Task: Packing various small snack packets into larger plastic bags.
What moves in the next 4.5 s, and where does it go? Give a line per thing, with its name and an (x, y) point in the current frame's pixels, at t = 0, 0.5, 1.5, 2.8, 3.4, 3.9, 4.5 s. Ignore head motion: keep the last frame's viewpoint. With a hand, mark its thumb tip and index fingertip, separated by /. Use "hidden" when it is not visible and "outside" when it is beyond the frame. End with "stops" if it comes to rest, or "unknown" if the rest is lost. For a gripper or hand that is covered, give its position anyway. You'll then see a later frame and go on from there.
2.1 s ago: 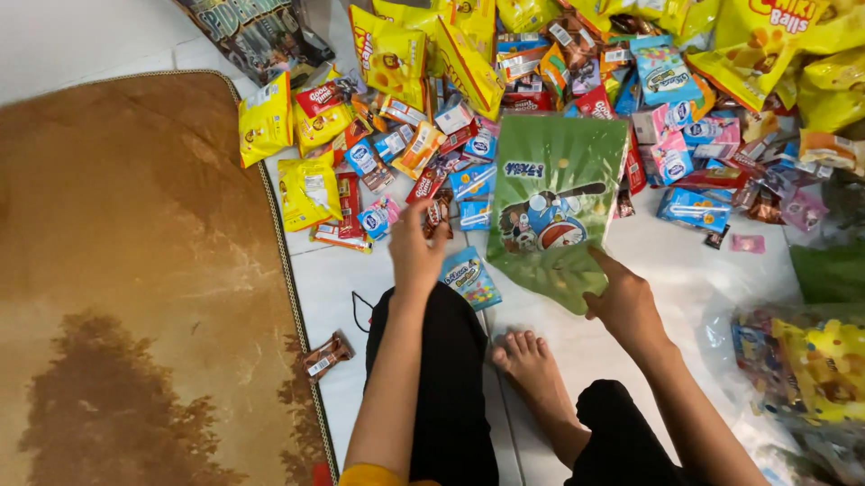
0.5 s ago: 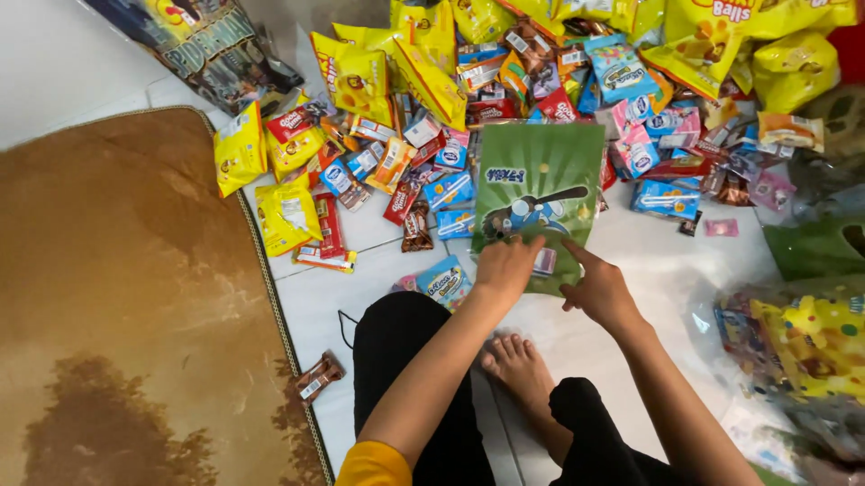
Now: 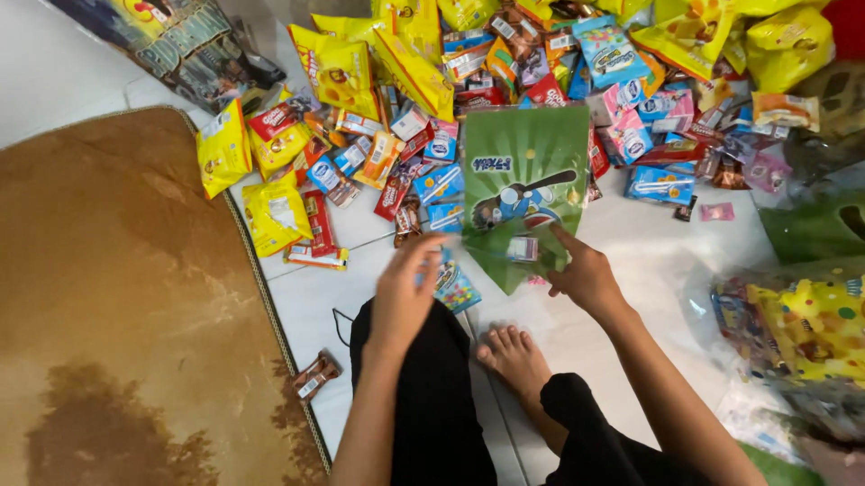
pink and blue milk carton: (522, 248) (511, 266) hidden (518, 248) stops
brown chocolate snack packet: (314, 377) (318, 373) (560, 237) (528, 231) stops
left hand: (437, 262)/(447, 236) (316, 397)/(305, 366) (561, 257)/(550, 245) (423, 245)/(421, 226) (427, 263)/(424, 242) (452, 287)/(437, 242) (416, 209)/(410, 198)
right hand: (553, 277)/(552, 229) (552, 284)/(556, 233) (550, 277)/(556, 255) (549, 269)/(556, 220) stops

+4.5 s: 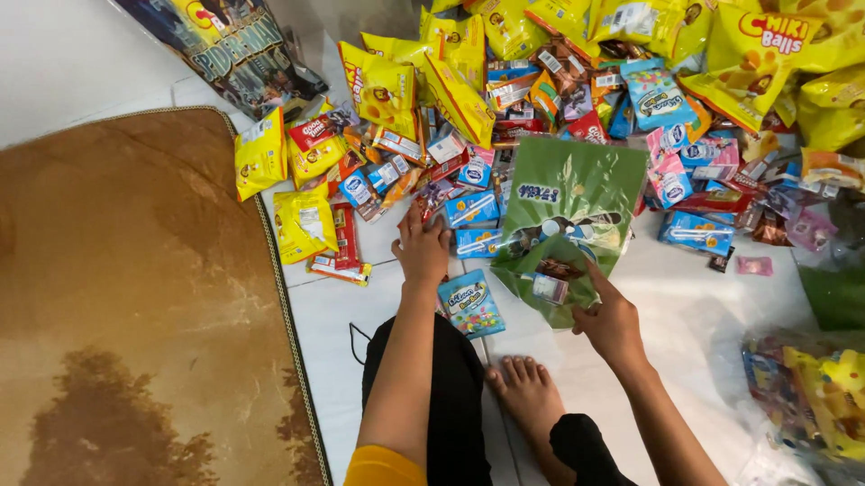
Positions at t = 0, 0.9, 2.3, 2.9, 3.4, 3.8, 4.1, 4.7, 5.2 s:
green Doraemon plastic bag: (568, 224) (573, 218) (584, 225) (586, 220) (587, 222) (592, 223) (594, 224) (592, 226) (599, 230)
pink and blue milk carton: (547, 288) hidden (553, 290) (555, 289) (560, 289) (564, 289) (565, 294) (564, 297) (571, 300)
red snack packet: (427, 205) (613, 297) (553, 274) (556, 270) hidden hidden hidden hidden hidden
orange snack packet: hidden hidden hidden hidden (589, 263) (578, 269) (576, 274) (564, 273) (574, 276)
small dark candy packet: hidden hidden hidden hidden hidden hidden (592, 327) (588, 325) (621, 332)
left hand: (447, 233)/(441, 220) (591, 299)/(596, 284) (534, 211)/(544, 198) (507, 171)/(510, 161) (576, 286)/(564, 270) (545, 266)/(562, 264) (543, 280)/(562, 270) (545, 297)/(552, 285) (533, 294)/(542, 284)
right hand: (577, 312)/(588, 261) (572, 307)/(578, 263) (577, 314)/(598, 260) (589, 305)/(607, 253) (590, 312)/(605, 270) (591, 313)/(606, 264) (590, 305)/(604, 255) (574, 331)/(598, 315) (626, 336)/(628, 326)

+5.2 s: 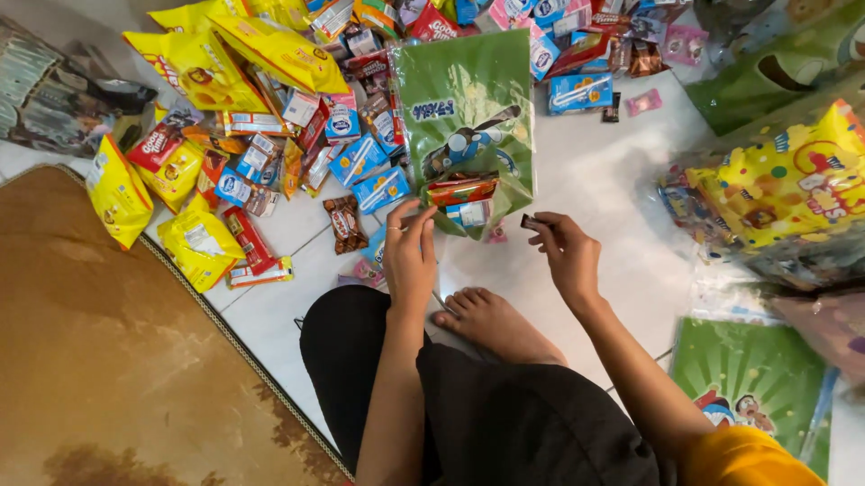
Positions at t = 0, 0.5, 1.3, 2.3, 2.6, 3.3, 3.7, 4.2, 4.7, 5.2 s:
green Doraemon plastic bag: (466, 132) (465, 131) (464, 140) (453, 149) (452, 159) (472, 147) (474, 141) (483, 146) (476, 97) (459, 68)
orange snack packet: (462, 189) (460, 189) (459, 197) (470, 195) (479, 205) (486, 199) (486, 193) hidden hidden hidden
small dark candy packet: (531, 223) (463, 210) hidden hidden hidden hidden hidden hidden hidden hidden
small pink candy packet: (496, 235) (502, 232) (513, 228) (474, 210) hidden hidden hidden hidden hidden hidden
left hand: (431, 223)/(437, 210) (436, 223)/(442, 223) (444, 235)/(446, 235) (456, 243)/(455, 246) (463, 261)/(464, 261) (452, 237)/(453, 213) (436, 220)/(446, 197) (415, 208)/(412, 137) (379, 155)/(370, 57) outside
right hand: (536, 225)/(535, 215) (476, 210)/(475, 200) (530, 244)/(516, 242) (538, 211)/(498, 206) (547, 210)/(523, 205) (538, 206)/(540, 196) (554, 197)/(529, 171) (581, 110)/(530, 77) (586, 59)/(541, 4) (552, 29)/outside

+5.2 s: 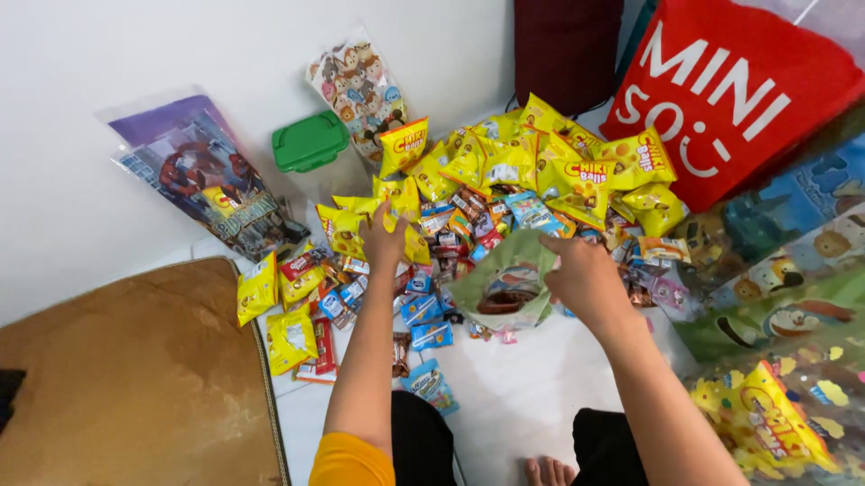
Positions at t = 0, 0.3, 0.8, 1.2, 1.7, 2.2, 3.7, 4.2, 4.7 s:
green Doraemon plastic bag: (506, 281) (499, 276) (507, 281) (519, 301) (527, 297) (518, 290) (121, 278) (130, 209) (148, 221)
yellow Chiki Balls bag: (406, 240) (401, 237) (402, 192) (506, 268) (532, 291) hidden hidden hidden hidden
left hand: (408, 214)/(392, 203) (419, 237)/(404, 230) (395, 208)/(367, 198) (475, 285)/(473, 272) (490, 283)/(523, 291) (446, 280)/(485, 262) (89, 295)/(93, 287) (164, 231)/(156, 218) (308, 373)/(306, 366)
right hand: (556, 276)/(540, 241) (542, 278)/(527, 254) (554, 279)/(538, 248) (568, 293)/(548, 248) (571, 297)/(551, 250) (589, 287)/(554, 248) unknown

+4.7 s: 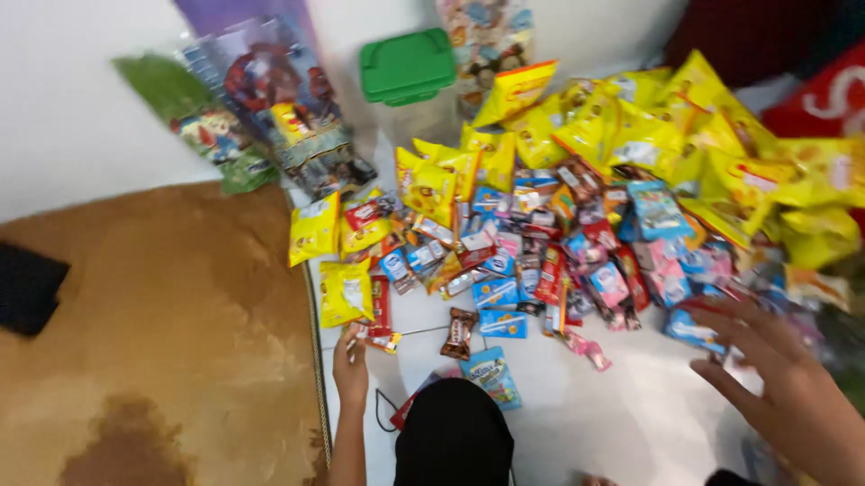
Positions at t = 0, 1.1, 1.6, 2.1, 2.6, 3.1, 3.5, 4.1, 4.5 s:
green Doraemon plastic bag: hidden outside outside outside outside outside outside (634, 391) (591, 368)
right hand: (704, 366)/(694, 314) outside outside outside outside (674, 435)/(673, 398) (725, 417)/(725, 384) (698, 405)/(639, 375) (669, 395)/(632, 372)

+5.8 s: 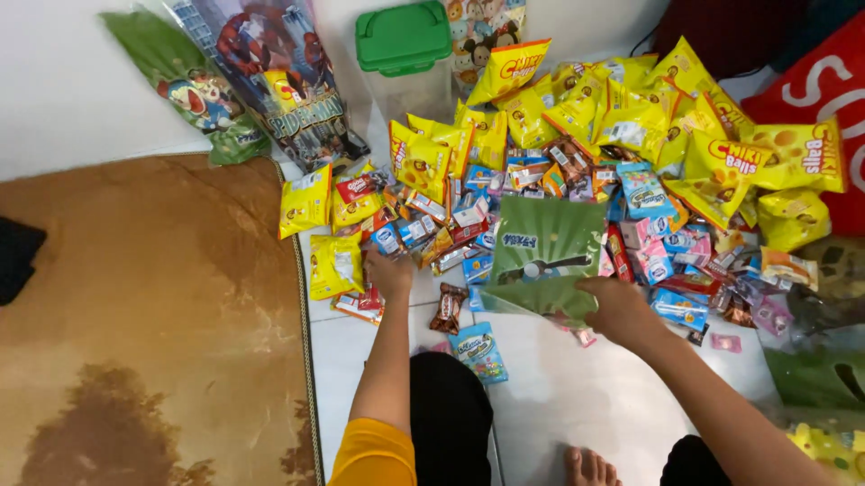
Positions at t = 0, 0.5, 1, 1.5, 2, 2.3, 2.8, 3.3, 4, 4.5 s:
green Doraemon plastic bag: (543, 259) (547, 253) (554, 259) (558, 275) (576, 277) (597, 282) (587, 296) (585, 295) (598, 285) (601, 280)
brown chocolate snack packet: (449, 308) (449, 308) (449, 308) (449, 308) (449, 308) (451, 303) (456, 296) (450, 290) (565, 305) (570, 314)
blue and brown milk carton: (388, 242) (398, 269) (585, 334) (578, 325) (590, 331) (609, 327) (608, 340) (610, 339) hidden hidden
left hand: (406, 253)/(379, 245) (396, 286)/(385, 274) (573, 347)/(570, 303) (574, 342)/(560, 303) (550, 321)/(562, 300) (564, 317)/(575, 280) (493, 329)/(475, 299) (470, 304)/(453, 296) (589, 326)/(576, 303) (573, 336)/(572, 315)
right hand: (591, 315)/(578, 285) (594, 317)/(576, 284) (583, 331)/(563, 298) (587, 337)/(567, 305) (601, 324)/(584, 312) (611, 319)/(600, 302) (621, 316)/(607, 305) (630, 323)/(611, 308) (618, 319)/(606, 307) (627, 321)/(607, 303)

